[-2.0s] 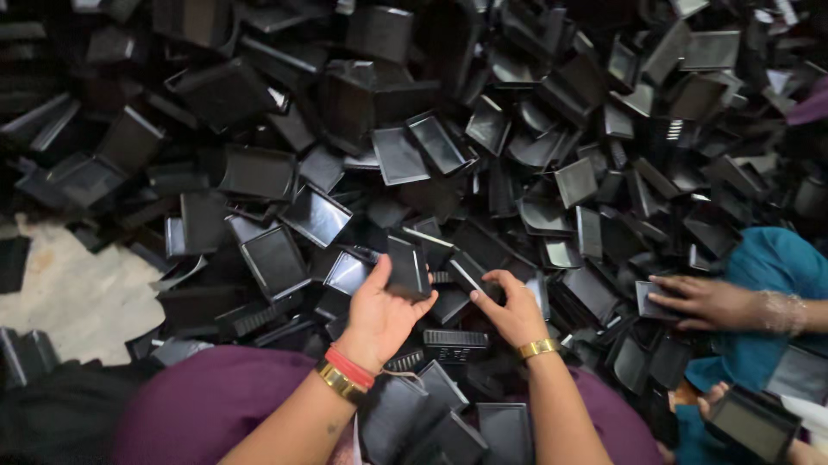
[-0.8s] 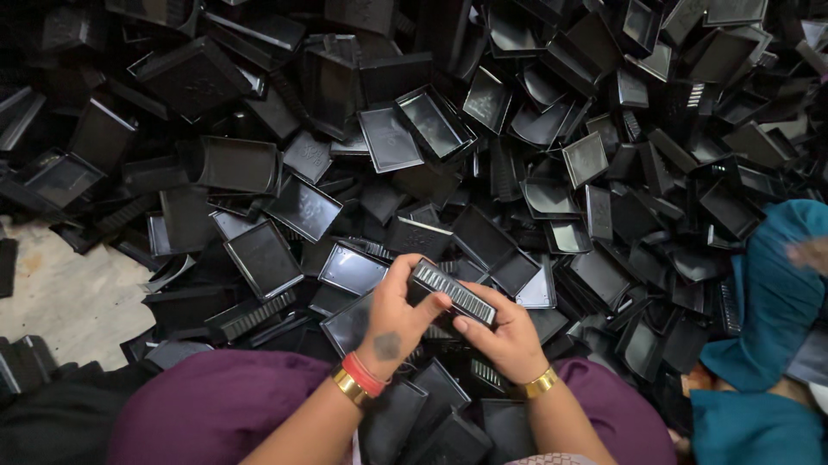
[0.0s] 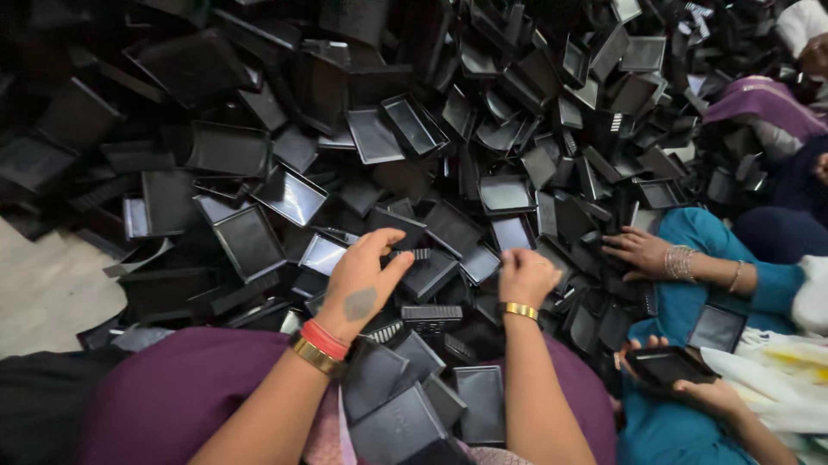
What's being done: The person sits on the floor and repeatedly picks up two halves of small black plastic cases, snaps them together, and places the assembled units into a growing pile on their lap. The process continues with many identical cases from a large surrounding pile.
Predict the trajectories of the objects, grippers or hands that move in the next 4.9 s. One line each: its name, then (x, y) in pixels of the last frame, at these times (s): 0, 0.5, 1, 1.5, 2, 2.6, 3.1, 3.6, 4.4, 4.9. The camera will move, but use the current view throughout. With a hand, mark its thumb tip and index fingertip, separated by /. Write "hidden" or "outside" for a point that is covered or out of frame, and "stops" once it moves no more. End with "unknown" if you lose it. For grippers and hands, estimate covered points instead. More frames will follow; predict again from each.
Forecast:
black plastic case half: hidden hidden (370, 247) (421, 263) (431, 280) (380, 392) stops
black plastic case half: hidden hidden (466, 215) (456, 261) (448, 273) hidden hidden hidden hidden hidden
black plastic case half: hidden hidden hidden hidden hidden hidden (384, 224) (373, 210) (415, 255) (430, 322)
black plastic case half: hidden hidden hidden hidden hidden (465, 250) (481, 263) (480, 240) (428, 251) hidden
left hand: (411, 260)/(400, 238) (422, 241)/(401, 209) (371, 212)/(388, 209) (439, 251)/(426, 216) (439, 254)/(427, 238) (394, 231)/(383, 188) (379, 232)/(365, 204) (394, 234)/(355, 191) (429, 246)/(412, 230) (338, 257)/(337, 243)
right hand: (507, 255)/(512, 256) (495, 236)/(508, 232) (449, 225)/(465, 201) (464, 280)/(470, 258) (439, 313)/(452, 273) (476, 228)/(496, 194) (482, 245)/(495, 229) (464, 261)/(486, 226) (426, 284)/(432, 237) (475, 273)/(491, 237)

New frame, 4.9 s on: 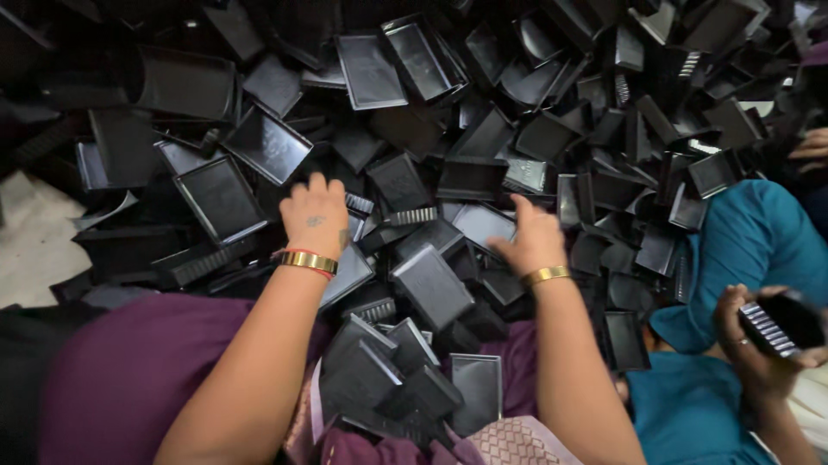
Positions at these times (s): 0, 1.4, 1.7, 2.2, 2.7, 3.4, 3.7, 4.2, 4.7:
black plastic case half: hidden (420, 195) (409, 181) (397, 260) (397, 260) hidden hidden hidden hidden
black plastic case half: hidden (448, 204) (431, 202) hidden hidden hidden hidden hidden hidden
black plastic case half: hidden hidden hidden hidden hidden (392, 189) (399, 196) (408, 224) hidden
black plastic case half: hidden hidden hidden hidden (510, 174) (421, 207) (441, 202) (420, 215) (425, 286)
left hand: (336, 212)/(335, 196) (427, 218)/(409, 166) (416, 202)/(397, 173) (291, 175)/(287, 165) (330, 195)/(329, 143) (407, 202)/(384, 143) (406, 209)/(404, 153) (414, 212)/(404, 183) (393, 172)/(390, 184)
right hand: (488, 239)/(510, 198) (452, 213)/(453, 181) (423, 244)/(442, 204) (497, 241)/(515, 216) (479, 220)/(502, 181) (424, 255)/(433, 210) (445, 252)/(447, 210) (417, 269)/(435, 211) (441, 284)/(422, 262)

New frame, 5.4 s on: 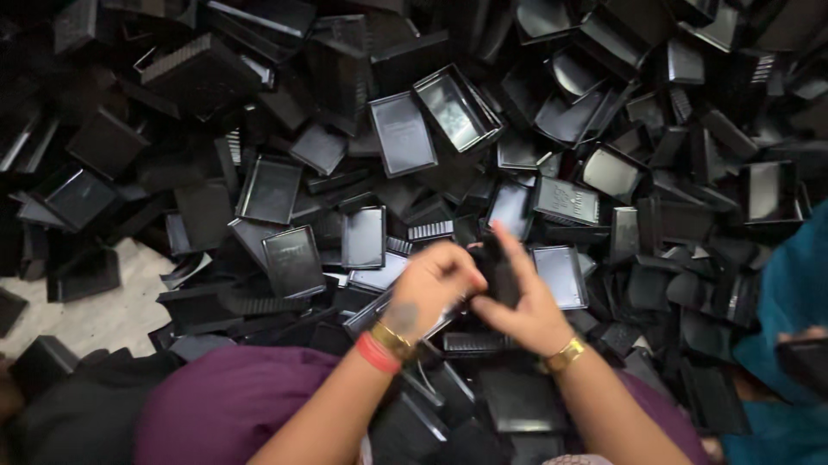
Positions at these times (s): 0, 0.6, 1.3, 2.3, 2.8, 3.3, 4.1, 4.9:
black plastic case half: (431, 234) (445, 240) (464, 262) hidden hidden hidden hidden hidden
black plastic case half: (495, 271) (520, 242) (478, 267) (526, 437) stops
black plastic case half: hidden hidden hidden (435, 232) (441, 229) (498, 236) hidden hidden
black plastic case half: (567, 201) (567, 201) (567, 201) (567, 201) (552, 193) (533, 221) (422, 315) (422, 315)
left hand: (476, 272)/(471, 271) (434, 247)/(427, 224) (471, 288)/(465, 227) (402, 224)/(396, 216) (454, 254)/(439, 240) (488, 267)/(465, 206) (453, 224)/(427, 199) (414, 209)/(424, 179)
right hand: (479, 297)/(505, 222) (518, 260)/(533, 214) (487, 287)/(483, 242) (480, 297)/(484, 240) (549, 213)/(569, 162) (549, 226)/(539, 209) (558, 299)/(548, 314) (526, 238)/(519, 227)

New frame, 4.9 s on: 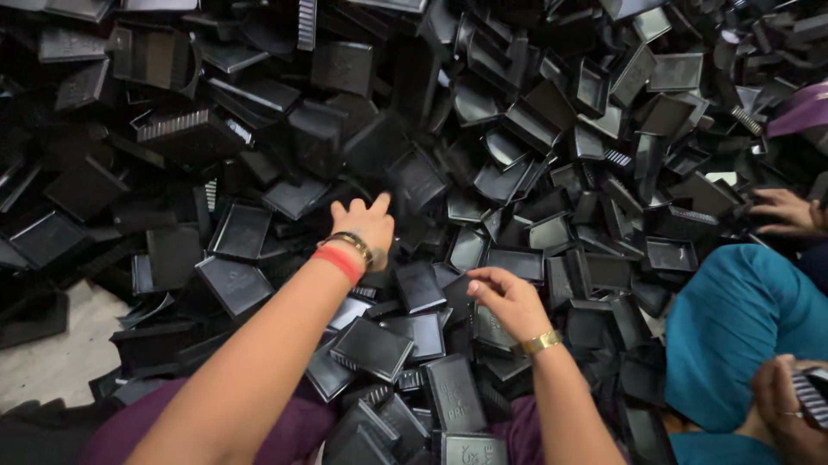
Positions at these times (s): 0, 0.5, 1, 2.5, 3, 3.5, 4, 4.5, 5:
black plastic case half: hidden (422, 295) (410, 279) hidden hidden hidden hidden hidden hidden
black plastic case half: hidden (448, 279) (419, 276) (457, 394) stops
black plastic case half: hidden hidden hidden hidden hidden (396, 265) (426, 281) (413, 272) (424, 265)
black plastic case half: hidden hidden hidden hidden hidden (485, 249) (487, 215) (487, 215) hidden
black plastic case half: hidden hidden hidden hidden hidden hidden (459, 253) (461, 256) (424, 247)
left hand: (374, 257)/(385, 231) (402, 292)/(429, 262) (413, 283)/(394, 251) (392, 248)/(379, 231) (405, 286)/(391, 241) (381, 258)/(391, 238) (444, 304)/(405, 261) (431, 282)/(402, 249) (441, 290)/(420, 225)
right hand: (476, 284)/(470, 275) (452, 299)/(448, 254) (420, 322)/(439, 269) (470, 273)/(479, 252) (479, 265)/(486, 256) (515, 265)/(515, 257) (464, 281)/(494, 270) (458, 272)/(480, 257) (464, 289)/(460, 262)

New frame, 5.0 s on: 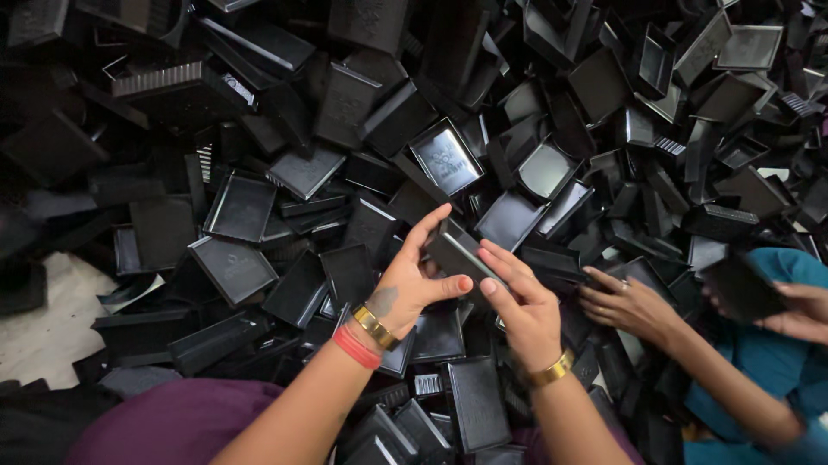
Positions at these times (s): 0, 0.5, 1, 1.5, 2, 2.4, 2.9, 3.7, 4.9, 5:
black plastic case half: (471, 258) (470, 340) (500, 413) (500, 413) (500, 413) (500, 413) (500, 413) (500, 413) hidden hidden
black plastic case half: hidden hidden hidden hidden (359, 240) (405, 259) (412, 271) (404, 305) hidden hidden
black plastic case half: hidden hidden hidden (482, 269) (482, 266) (463, 271) (466, 282) (442, 306) (512, 434) (512, 434)
ribbed black plastic case half: hidden hidden hidden hidden hidden hidden hidden hidden (336, 182) (319, 181)
left hand: (465, 287)/(443, 209) (479, 315)/(441, 299) (407, 223)/(412, 182) (350, 236)/(335, 209) (379, 253)/(362, 212) (431, 291)/(401, 210) (439, 306)/(417, 223) (404, 267)/(380, 282) (341, 209)/(329, 170) (326, 198)/(307, 161)
right hand: (488, 285)/(485, 254) (519, 296)/(489, 301) (508, 252)/(523, 242) (466, 287)/(488, 264) (482, 277)/(476, 251) (452, 304)/(450, 270) (455, 308)/(446, 272) (416, 337)/(419, 293) (577, 239)/(621, 219) (572, 249)/(643, 224)

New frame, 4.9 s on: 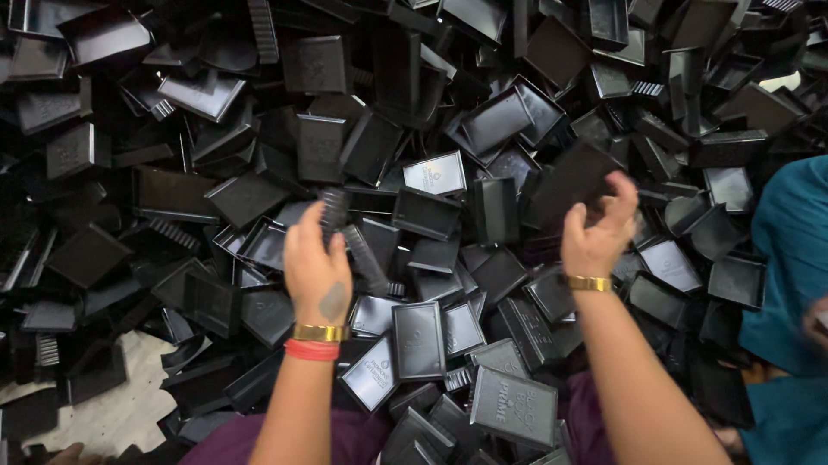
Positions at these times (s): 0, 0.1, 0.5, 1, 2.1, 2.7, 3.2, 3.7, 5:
black plastic case half: (573, 185) (575, 187) (549, 195) stops
black plastic case half: hidden hidden (509, 240) (498, 241) (462, 373) (462, 373) (462, 373) (462, 373) hidden
black plastic case half: hidden hidden hidden hidden hidden (463, 257) (423, 224) hidden hidden
black plastic case half: hidden hidden hidden hidden hidden hidden (385, 240) (443, 258) hidden
black plastic case half: hidden hidden hidden hidden hidden (529, 233) (508, 252) (473, 260) (452, 399)
left hand: (342, 236)/(322, 204) (326, 230)/(301, 202) (411, 258)/(398, 230) (430, 285)/(402, 227) (434, 253)/(407, 245) (447, 281)/(433, 254) (401, 251)/(369, 216) (474, 305)/(436, 206) (410, 258)/(418, 231)
right hand: (578, 205)/(615, 173) (574, 216)/(635, 173) (505, 275)/(516, 219) (510, 259)/(500, 232) (516, 263)/(514, 258) (505, 260)/(533, 205) (514, 242)/(499, 236) (490, 284)/(475, 249) (524, 221)/(518, 208)

